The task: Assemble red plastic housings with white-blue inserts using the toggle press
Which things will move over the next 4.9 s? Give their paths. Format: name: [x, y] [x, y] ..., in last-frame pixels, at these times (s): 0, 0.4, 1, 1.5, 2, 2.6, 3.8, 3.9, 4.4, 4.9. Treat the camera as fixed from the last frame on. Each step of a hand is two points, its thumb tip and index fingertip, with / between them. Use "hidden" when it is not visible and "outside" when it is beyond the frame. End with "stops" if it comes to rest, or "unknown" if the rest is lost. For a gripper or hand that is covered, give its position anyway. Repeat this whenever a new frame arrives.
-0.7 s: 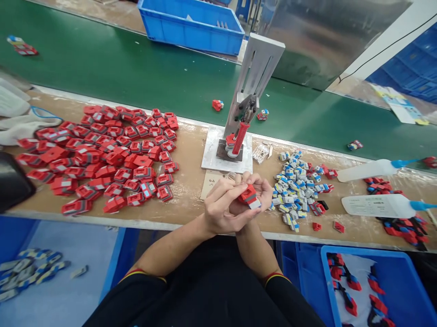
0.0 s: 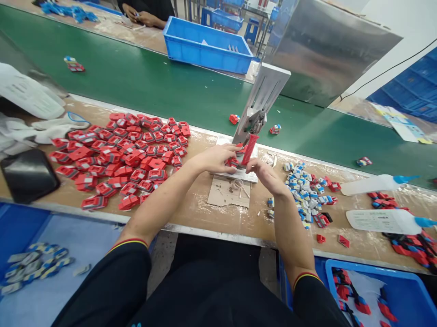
red toggle press lever: [249, 150] [291, 66] [291, 68] [291, 68] [291, 68] [265, 148] [245, 147] [250, 146] stops
red housing with fitted insert: [231, 163] [232, 160] [236, 158] [225, 150] [231, 142] [240, 148] stops
red housing with fitted insert: [240, 149] [242, 149] [243, 149] [269, 134] [315, 147] stops
red plastic housing: hidden hidden hidden hidden hidden hidden hidden hidden [189, 165] [222, 163]
left hand: [233, 171]/[235, 165] [232, 171]/[233, 164] [235, 167]/[235, 159] [218, 141]/[219, 146] [232, 150]/[231, 134] [240, 156]/[243, 145] unknown
right hand: [262, 169]/[248, 173] [386, 35]/[316, 111] [242, 156]/[242, 148] [267, 137]/[266, 130] [302, 75]/[303, 60] [259, 146]/[255, 141] [222, 152]/[226, 158] [225, 165]/[228, 170] [246, 188]/[248, 187] [242, 180]/[239, 183]

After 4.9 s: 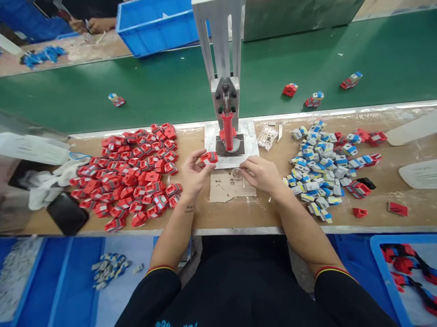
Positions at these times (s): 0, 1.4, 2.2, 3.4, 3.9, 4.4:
red plastic housing: [209, 158] [225, 178] [223, 177] [222, 172] stops
left hand: [216, 163]/[209, 152] [238, 183]/[229, 173] [236, 182]/[227, 172] [232, 176]/[225, 169] stops

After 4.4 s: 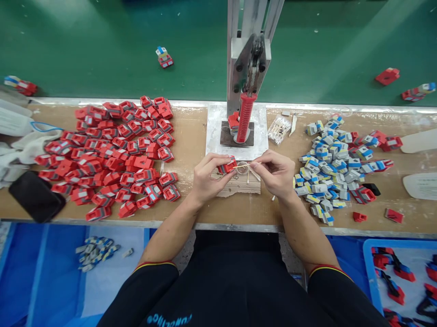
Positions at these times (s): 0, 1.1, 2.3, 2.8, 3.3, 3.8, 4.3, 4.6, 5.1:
red plastic housing: [227, 166] [216, 154] [234, 167] [234, 166] [234, 167] [233, 162] [240, 170] [254, 188] [242, 176]
white-blue plastic insert: hidden [308, 173] [260, 161] [262, 156] [255, 162] [241, 172] [246, 182] [258, 199] [247, 188]
left hand: [237, 171]/[232, 162] [224, 161]/[216, 146] [242, 179]/[238, 161] [240, 178]/[238, 160] [242, 177]/[237, 160] [233, 171]/[235, 163] [248, 190]/[242, 171] [257, 206]/[254, 190] [242, 192]/[243, 170]
right hand: [249, 163]/[249, 168] [294, 176]/[295, 171] [265, 164]/[260, 153] [264, 161]/[261, 148] [254, 169]/[254, 157] [239, 173]/[245, 170] [258, 181]/[250, 168] [273, 175]/[248, 186] [286, 165]/[256, 162]

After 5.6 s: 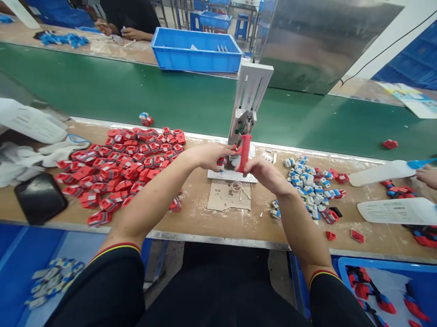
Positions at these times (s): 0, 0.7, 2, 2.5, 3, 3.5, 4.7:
red toggle press lever: [244, 153] [272, 62] [272, 62] [272, 62] [271, 62] [250, 154] [241, 147]
red housing with fitted insert: [234, 150] [237, 150] [276, 130] [274, 118] [292, 140] stops
red plastic housing: [222, 161] [223, 159] [210, 126] [220, 141] [236, 150] stops
white-blue plastic insert: [232, 181] [223, 165] [218, 134] [228, 148] [238, 161] [239, 160] hidden
left hand: [218, 168]/[239, 158] [221, 165]/[240, 155] [215, 131]/[210, 126] [227, 150]/[226, 138] [236, 158]/[240, 147] [237, 157]/[240, 145] [217, 160]/[222, 148]
right hand: [266, 165]/[244, 172] [247, 152]/[248, 144] [274, 130]/[273, 123] [269, 120]/[271, 112] outside/[260, 24] [253, 155]/[233, 161] [218, 177]/[225, 180]

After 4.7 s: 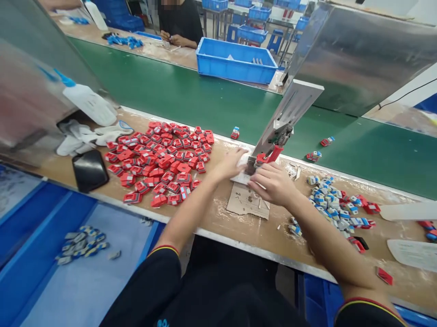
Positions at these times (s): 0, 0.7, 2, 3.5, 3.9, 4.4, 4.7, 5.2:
red plastic housing: hidden [226, 164] [253, 193] [253, 188] [254, 190] [253, 190] stops
thin cotton swab: hidden hidden [264, 190] [274, 191] [265, 191] stops
left hand: [243, 164]/[249, 154] [230, 170]/[228, 159] [265, 201]/[256, 191] [259, 195]/[256, 185] [260, 197]/[259, 187] [260, 196]/[258, 187] stops
right hand: [248, 181]/[252, 185] [264, 195]/[260, 195] [269, 187]/[272, 194] [280, 188]/[286, 196] [271, 190]/[275, 195] [270, 189]/[274, 195] [271, 188]/[276, 195] [264, 193]/[267, 198]

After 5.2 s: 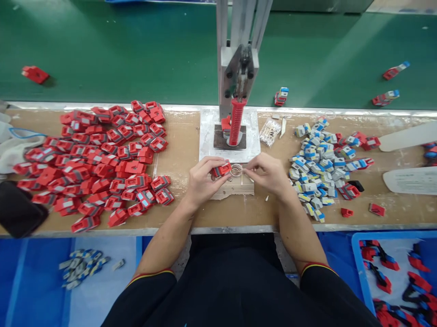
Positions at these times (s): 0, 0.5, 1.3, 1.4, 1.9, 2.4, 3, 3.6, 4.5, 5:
red toggle press lever: [236, 122] [236, 122] [236, 122] [236, 122] [236, 122] [236, 122] [236, 122] [236, 122] outside outside
red plastic housing: [221, 170] [214, 164] [217, 165] [217, 163] [220, 164] [216, 163] [236, 184] [243, 186] [215, 147] [214, 144]
white-blue plastic insert: hidden [307, 183] [259, 151] [252, 155] [234, 165] [228, 169] [243, 197] [247, 197] [226, 165] [218, 152]
left hand: [231, 174]/[226, 165] [224, 170]/[216, 157] [229, 177]/[222, 158] [227, 176]/[222, 157] [224, 171]/[223, 158] [217, 172]/[224, 161] [245, 207]/[236, 179] [251, 206]/[245, 179] [217, 161]/[220, 152] [217, 158]/[220, 147]
right hand: [240, 170]/[245, 174] [294, 182]/[294, 179] [254, 167]/[256, 138] [246, 167]/[247, 142] [227, 176]/[231, 157] [222, 177]/[224, 159] [268, 177]/[237, 168] [259, 167]/[241, 182] unknown

